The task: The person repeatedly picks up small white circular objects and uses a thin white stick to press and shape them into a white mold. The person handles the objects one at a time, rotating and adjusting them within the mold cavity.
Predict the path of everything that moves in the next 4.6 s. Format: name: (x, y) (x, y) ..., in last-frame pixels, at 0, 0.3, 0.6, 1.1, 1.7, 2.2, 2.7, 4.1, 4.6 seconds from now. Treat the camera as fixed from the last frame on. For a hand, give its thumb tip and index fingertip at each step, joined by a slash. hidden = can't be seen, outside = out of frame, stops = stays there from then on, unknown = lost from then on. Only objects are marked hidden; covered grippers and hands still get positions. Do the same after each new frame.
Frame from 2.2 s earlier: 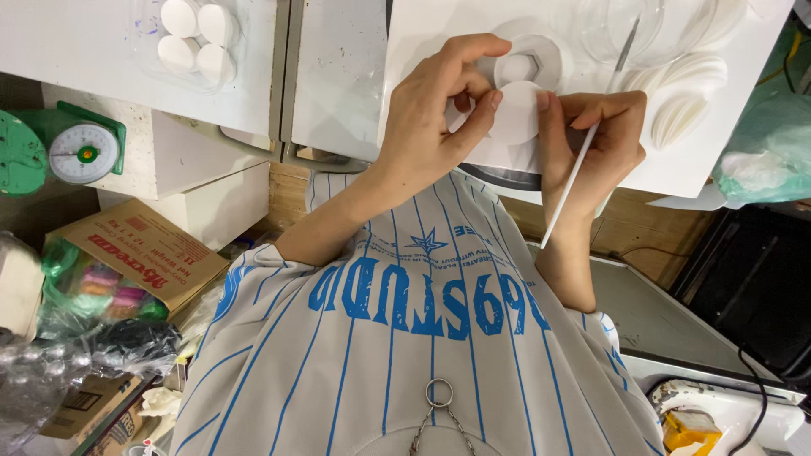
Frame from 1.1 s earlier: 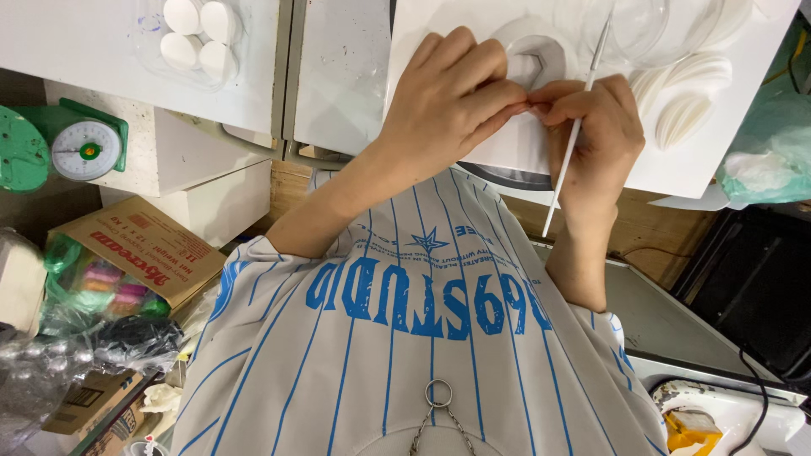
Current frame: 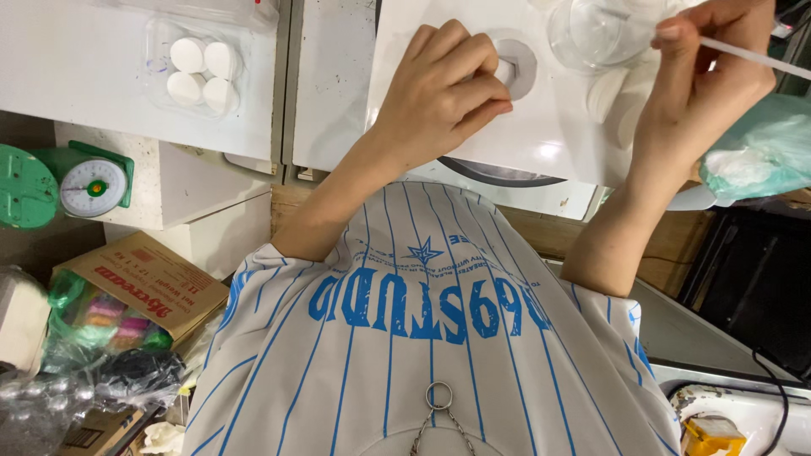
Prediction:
thin white brush: (712, 43) (679, 45) (661, 158) (590, 180) (589, 185) (604, 168) (615, 156) (567, 105) (552, 102)
white round flower mold: (504, 70) (504, 68) (498, 63) (496, 65) (496, 66) (489, 56) stops
left hand: (506, 110)/(495, 100) (499, 111)/(486, 100) (486, 96)/(475, 97) (484, 99)/(472, 99) (494, 100)/(479, 94) unknown
right hand: (687, 10)/(688, 22) (622, 19)/(636, 35) (634, 116)/(629, 104) (568, 140)/(573, 147) (579, 146)/(577, 150) (595, 141)/(595, 134) (601, 167)/(599, 110) (515, 83)/(548, 47) (513, 88)/(515, 81)

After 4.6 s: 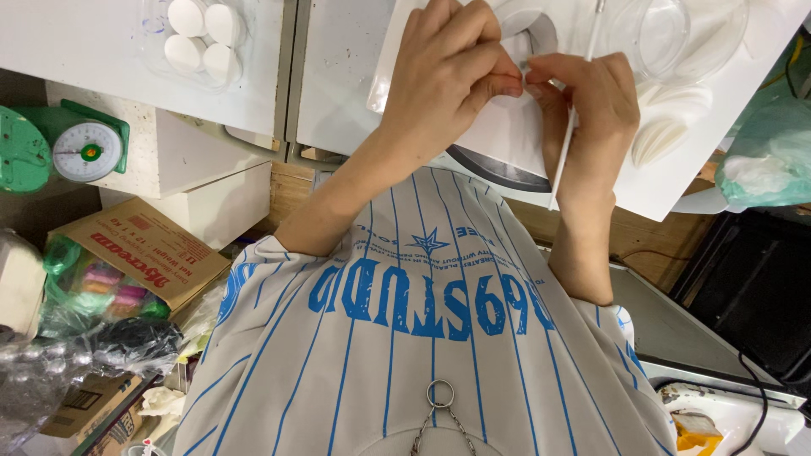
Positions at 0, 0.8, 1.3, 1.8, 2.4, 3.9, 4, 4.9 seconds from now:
thin white brush: (577, 98) (749, 68) (771, 55) (652, 161) (669, 160) (664, 149) (676, 141) (599, 109)
white round flower mold: (526, 43) (527, 61) (529, 56) (528, 58) (526, 56) (534, 53) stops
left hand: (526, 90)/(506, 79) (506, 101)/(485, 88) (513, 94)/(508, 93) (505, 98)/(506, 91) (477, 90)/(493, 72) unknown
right hand: (535, 80)/(539, 73) (743, 43)/(717, 28) (748, 25)/(730, 20) (629, 138)/(611, 123) (665, 145)/(642, 121) (661, 148)/(643, 120) (644, 160)/(646, 140) (563, 70)/(591, 103)

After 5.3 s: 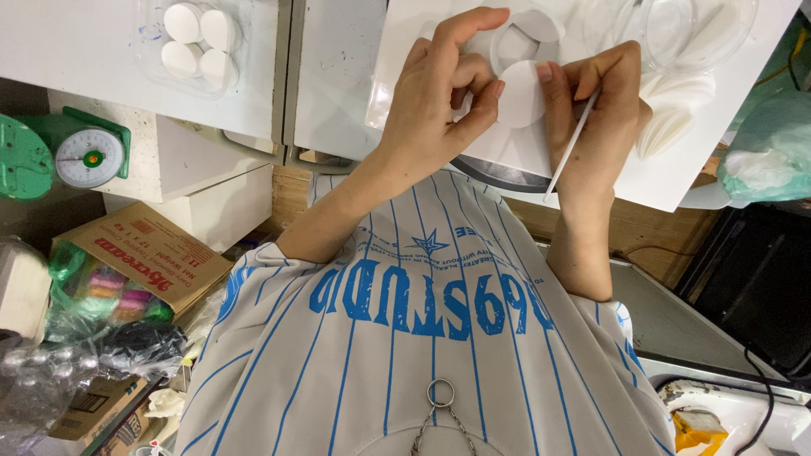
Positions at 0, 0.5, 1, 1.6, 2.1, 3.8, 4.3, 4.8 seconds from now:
thin white brush: (593, 96) (591, 95) (581, 90) (590, 93) (762, 97) (583, 181) (600, 169) (641, 136)
white paper disc: (522, 94) (517, 93) (523, 97) (527, 93) (522, 74) hidden hidden hidden
left hand: (500, 86)/(492, 23) (504, 86)/(513, 60) (529, 84)/(517, 75) (516, 96)/(510, 85) (514, 110)/(510, 91) (508, 92)/(496, 74) unknown
right hand: (554, 61)/(584, 96) (548, 62)/(581, 91) (537, 69)/(561, 100) (533, 86)/(560, 108) (757, 68)/(742, 50) (575, 157)/(573, 154) (597, 154)/(599, 145) (612, 169)/(598, 117)

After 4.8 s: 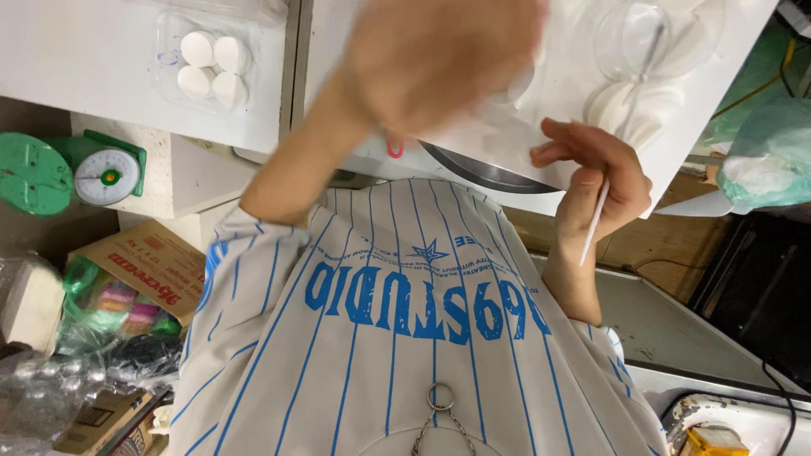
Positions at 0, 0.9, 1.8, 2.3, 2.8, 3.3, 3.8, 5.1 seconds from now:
thin white brush: (621, 143) (582, 103) (579, 103) (577, 97) (578, 97) (578, 96) (563, 101) (758, 113)
white paper disc: hidden (499, 111) (499, 111) (499, 107) (501, 108) (501, 109) (500, 110) (498, 90)
right hand: (595, 174)/(582, 127) (527, 88)/(566, 49) (526, 91)/(561, 52) (523, 84)/(563, 43) (524, 83)/(560, 44) (523, 84)/(560, 45) (518, 97)/(519, 76) (773, 99)/(726, 88)

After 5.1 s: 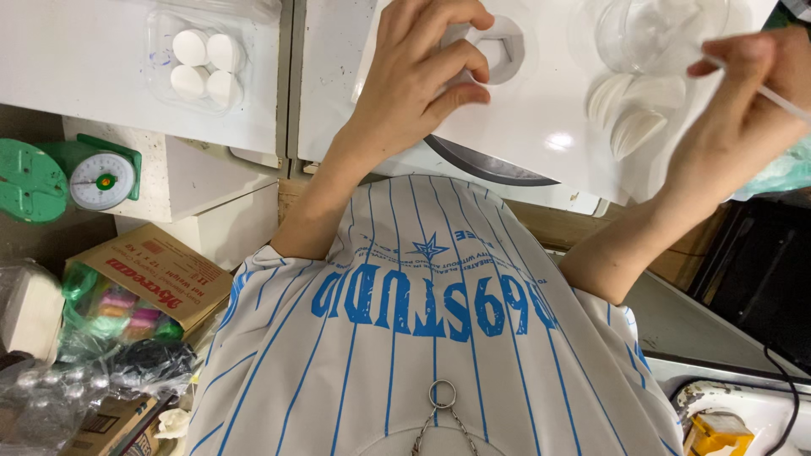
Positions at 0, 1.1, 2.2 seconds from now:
thin white brush: (760, 89) (569, 182) (615, 149)
left hand: (487, 95)/(472, 83) (492, 109)/(475, 60) (455, 93)/outside
right hand: (776, 74)/(726, 64) (556, 150)/(555, 143) (615, 131)/(619, 127)

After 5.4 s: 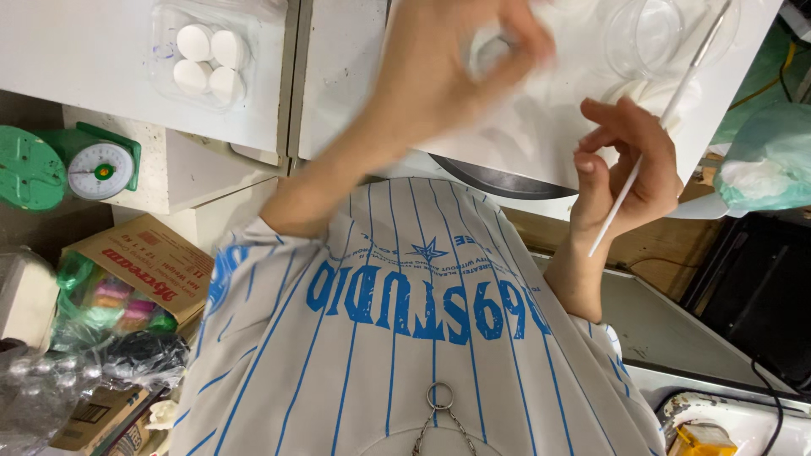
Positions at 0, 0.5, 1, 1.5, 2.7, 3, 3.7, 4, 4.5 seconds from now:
thin white brush: (660, 127) (675, 145) (611, 125) (586, 102) (581, 98) (578, 108) (572, 96) (575, 97) (561, 100)
white paper disc: hidden (588, 134) (516, 126) (503, 105) (503, 100) (505, 97) stops
left hand: (556, 67)/(542, 55) (527, 118)/(512, 90) (494, 109)/(469, 104) (492, 90)/(465, 103) (493, 84)/(462, 100) (492, 83)/(463, 96) (492, 75)/(461, 93) (507, 92)/(497, 84) (495, 89)/(485, 76)
right hand: (584, 141)/(619, 104) (612, 141)/(624, 144) (552, 107)/(588, 128) (531, 77)/(569, 105) (530, 72)/(564, 101) (534, 72)/(564, 108) (527, 63)/(555, 99) (523, 66)/(556, 92) (529, 85)/(545, 110)

